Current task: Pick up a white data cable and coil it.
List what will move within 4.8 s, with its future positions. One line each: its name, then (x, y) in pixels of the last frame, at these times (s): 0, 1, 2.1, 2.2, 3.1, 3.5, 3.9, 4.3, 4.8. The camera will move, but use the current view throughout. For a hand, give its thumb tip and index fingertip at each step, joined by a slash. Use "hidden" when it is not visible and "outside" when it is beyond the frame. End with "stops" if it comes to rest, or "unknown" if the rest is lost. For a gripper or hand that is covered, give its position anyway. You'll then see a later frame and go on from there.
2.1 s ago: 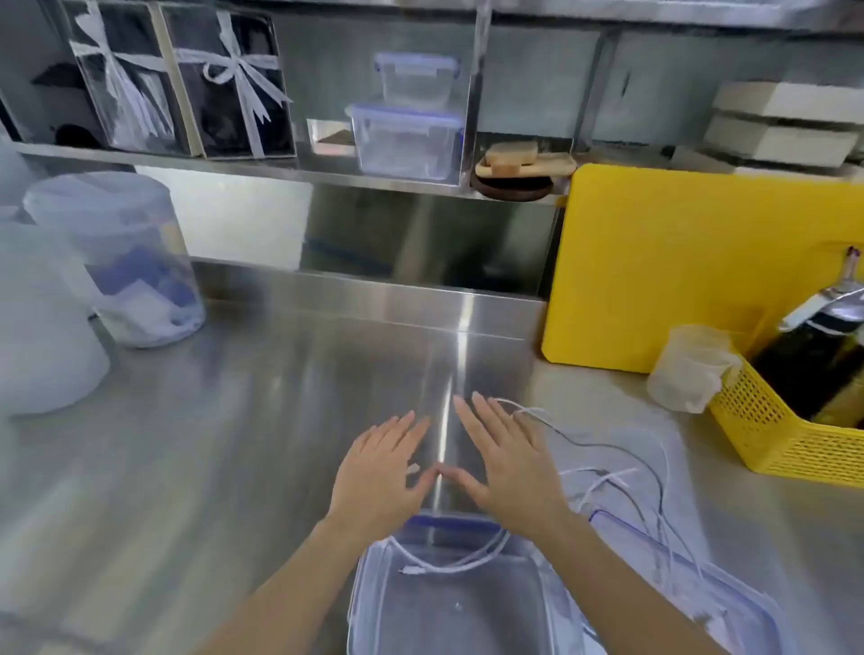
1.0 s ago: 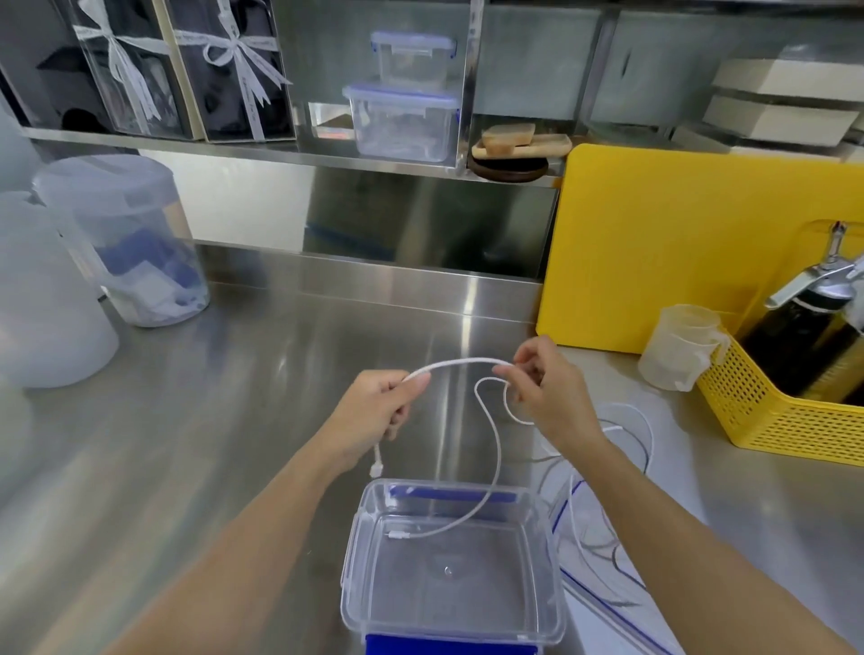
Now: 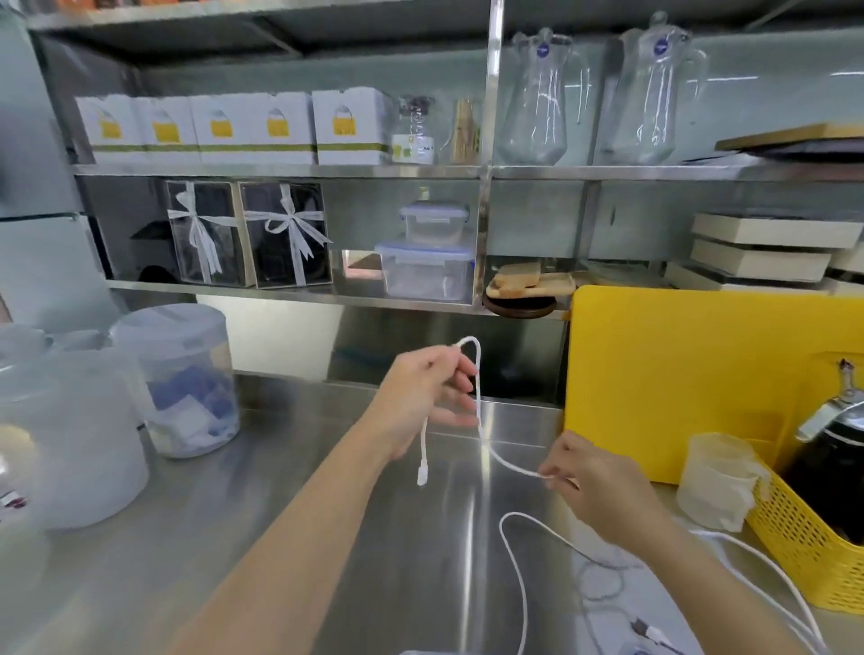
white data cable: (489, 450) (515, 442) (497, 450) (498, 452) (470, 503) (497, 476) (483, 492) (509, 475) (535, 465)
left hand: (454, 353)/(475, 379) (504, 419)/(510, 463) (506, 403)/(515, 453) (500, 405)/(509, 453) (502, 414)/(503, 464) (520, 435)/(514, 489) (525, 434)/(496, 477) (537, 394)/(527, 445) (517, 434)/(535, 454)
right hand: (543, 473)/(537, 474) (539, 414)/(532, 415) (508, 425)/(534, 423) (536, 413)/(549, 419) (483, 500)/(467, 499) (515, 460)/(515, 445) (511, 459)/(495, 460) (537, 434)/(528, 465) (569, 439)/(556, 468)

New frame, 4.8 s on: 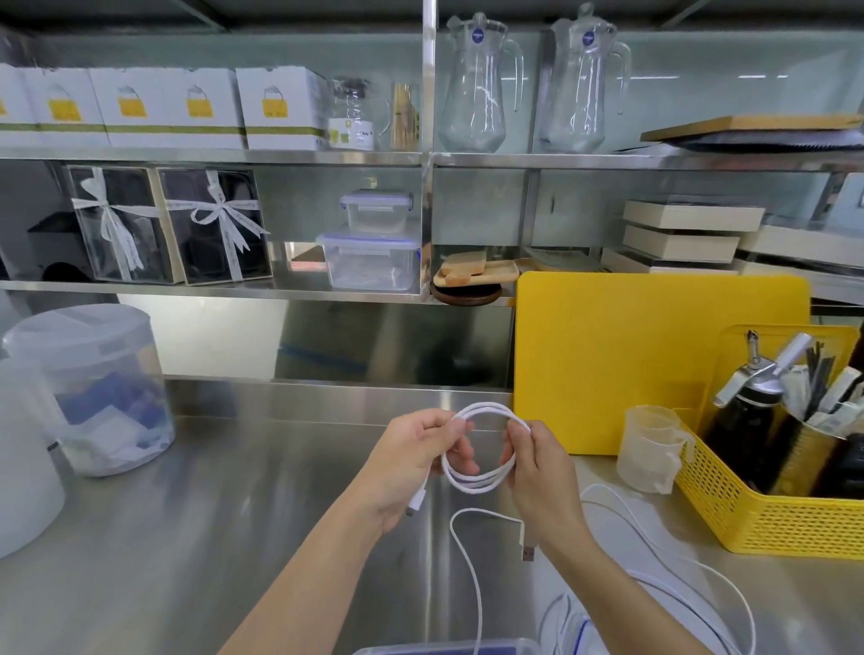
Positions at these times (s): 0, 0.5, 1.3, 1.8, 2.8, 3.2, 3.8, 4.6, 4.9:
white data cable: (481, 448) (462, 454) (474, 474) (468, 466) (491, 494) (480, 493) (460, 472) (491, 517) (481, 523)
left hand: (462, 419)/(480, 438) (443, 417)/(461, 429) (453, 425)/(472, 436) (451, 418)/(466, 424) (483, 469)/(494, 481) (451, 432)/(434, 427) (430, 465)/(452, 452) (461, 473)/(472, 501) (454, 478)/(466, 510)
right hand: (514, 420)/(502, 449) (504, 444)/(503, 448) (477, 483)/(476, 469) (545, 454)/(525, 467) (490, 424)/(480, 444) (483, 430)/(469, 447) (475, 502)/(459, 494) (495, 494)/(496, 472) (499, 492)/(501, 500)

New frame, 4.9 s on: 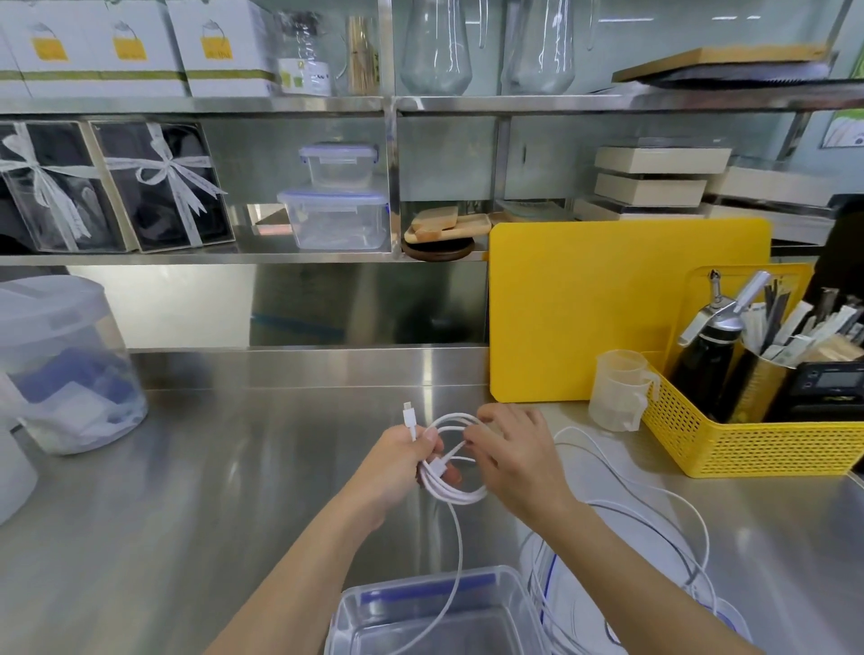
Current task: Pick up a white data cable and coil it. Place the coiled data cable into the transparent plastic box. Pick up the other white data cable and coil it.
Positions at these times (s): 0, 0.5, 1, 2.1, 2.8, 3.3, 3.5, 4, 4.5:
white data cable: (452, 459) (448, 479) (404, 591) outside outside stops
white data cable: (621, 516) (621, 516) (621, 516) (621, 516) (595, 510) (491, 404) (469, 380) (442, 463) (450, 435)
left hand: (430, 425)/(442, 454) (433, 452)/(446, 467) (402, 533)/(389, 517) outside/(381, 629) (453, 592)/(447, 566) (423, 410)/(427, 424) (376, 349)/(386, 361) (387, 368)/(400, 380) (432, 416)/(446, 434)
right hand: (473, 435)/(476, 443) (456, 434)/(471, 437) (429, 525)/(443, 508) outside/(422, 652) (464, 573)/(463, 578) (485, 409)/(483, 415) (491, 416)/(498, 413) (475, 445)/(479, 453) (470, 382)/(478, 390)

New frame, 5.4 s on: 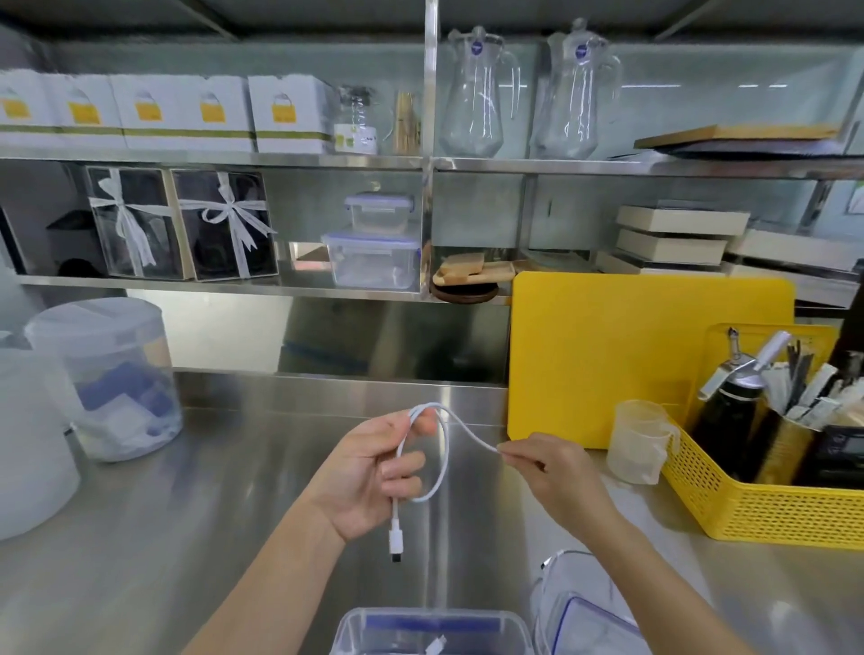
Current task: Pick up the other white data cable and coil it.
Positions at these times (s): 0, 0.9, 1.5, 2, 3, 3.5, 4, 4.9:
white data cable: (435, 439) (398, 427) (451, 479) (395, 436) (380, 388) (247, 331) (289, 328) (400, 325)
left hand: (420, 429)/(437, 427) (367, 381)/(379, 387) (448, 449)/(452, 481) (379, 375)/(402, 397) (341, 345)/(374, 349) (215, 309)/(184, 316) (256, 304)/(230, 300) (370, 285)/(378, 289)
right hand: (507, 454)/(493, 447) (503, 498)/(470, 465) (498, 430)/(503, 430) (461, 530)/(444, 527) (535, 460)/(508, 457) (648, 499)/(597, 457) (650, 597)/(622, 565) (509, 398)/(507, 385)

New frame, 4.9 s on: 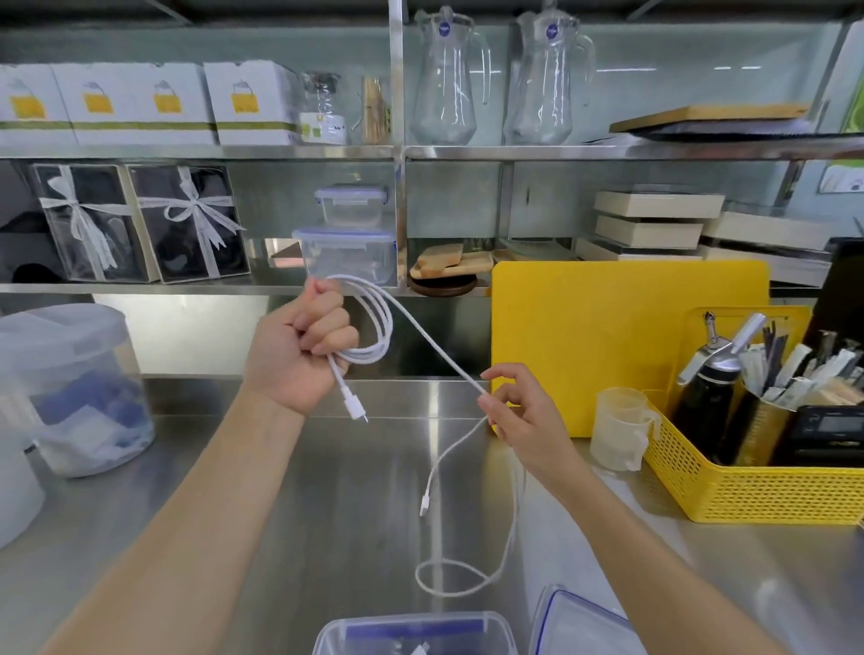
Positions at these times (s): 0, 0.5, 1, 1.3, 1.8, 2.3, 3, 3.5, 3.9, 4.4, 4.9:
white data cable: (367, 324) (408, 426) (434, 447) (402, 391) (403, 390) (380, 381) (376, 361) (416, 370) (361, 340) (408, 433) (410, 399)
left hand: (332, 284)/(337, 289) (425, 374)/(435, 401) (433, 402)/(437, 428) (373, 340)/(394, 352) (409, 362)/(433, 383) (349, 334)/(352, 345) (365, 317)/(365, 329) (409, 318)/(409, 334) (334, 292)/(341, 304) (441, 398)/(440, 427) (391, 346)/(396, 367)
right hand: (484, 395)/(481, 382) (435, 410)/(420, 411) (465, 395)/(470, 408) (505, 426)/(488, 424) (458, 492)/(454, 501) (482, 460)/(475, 446) (549, 471)/(557, 463) (487, 388)/(495, 376) (499, 426)/(479, 418) (437, 401)/(440, 404) (483, 402)/(475, 413)

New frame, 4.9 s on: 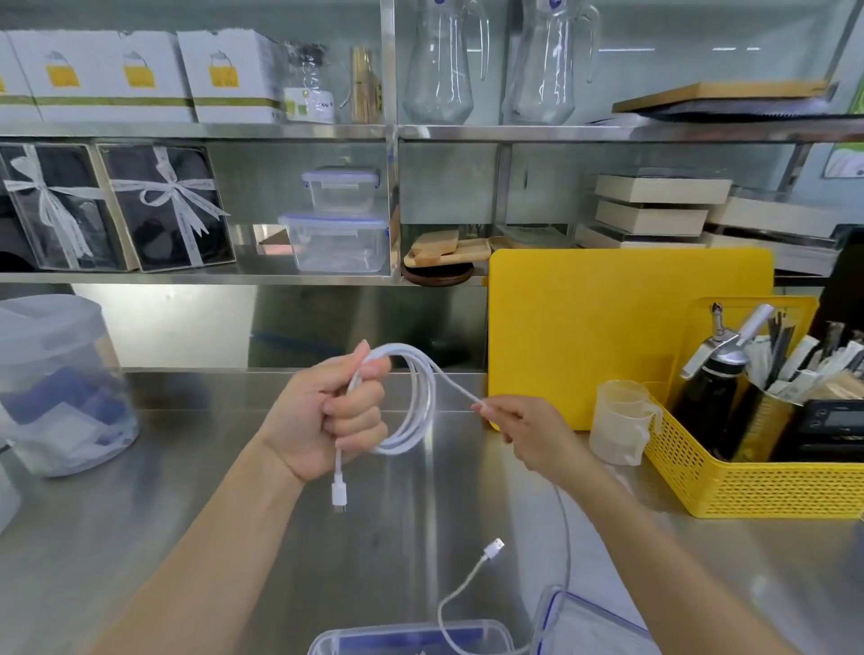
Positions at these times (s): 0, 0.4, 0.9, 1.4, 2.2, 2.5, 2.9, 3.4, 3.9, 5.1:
white data cable: (405, 401) (390, 445) (417, 449) (394, 451) (434, 458) (434, 442) (406, 420) (435, 433) (432, 454) (439, 464)
left hand: (383, 346)/(389, 371) (405, 380)/(421, 419) (413, 385)/(395, 435) (417, 391)/(416, 438) (444, 396)/(440, 422) (418, 388)/(433, 401) (366, 386)/(389, 395) (400, 401)/(426, 417) (438, 396)/(440, 428) (426, 406)/(427, 441)
right hand: (483, 402)/(474, 412) (423, 476)/(403, 463) (479, 386)/(473, 398) (402, 498)/(396, 483) (447, 412)/(445, 437) (455, 406)/(444, 421) (460, 419)/(458, 397) (450, 389)/(439, 405) (440, 411)/(432, 409) (444, 465)/(449, 424)

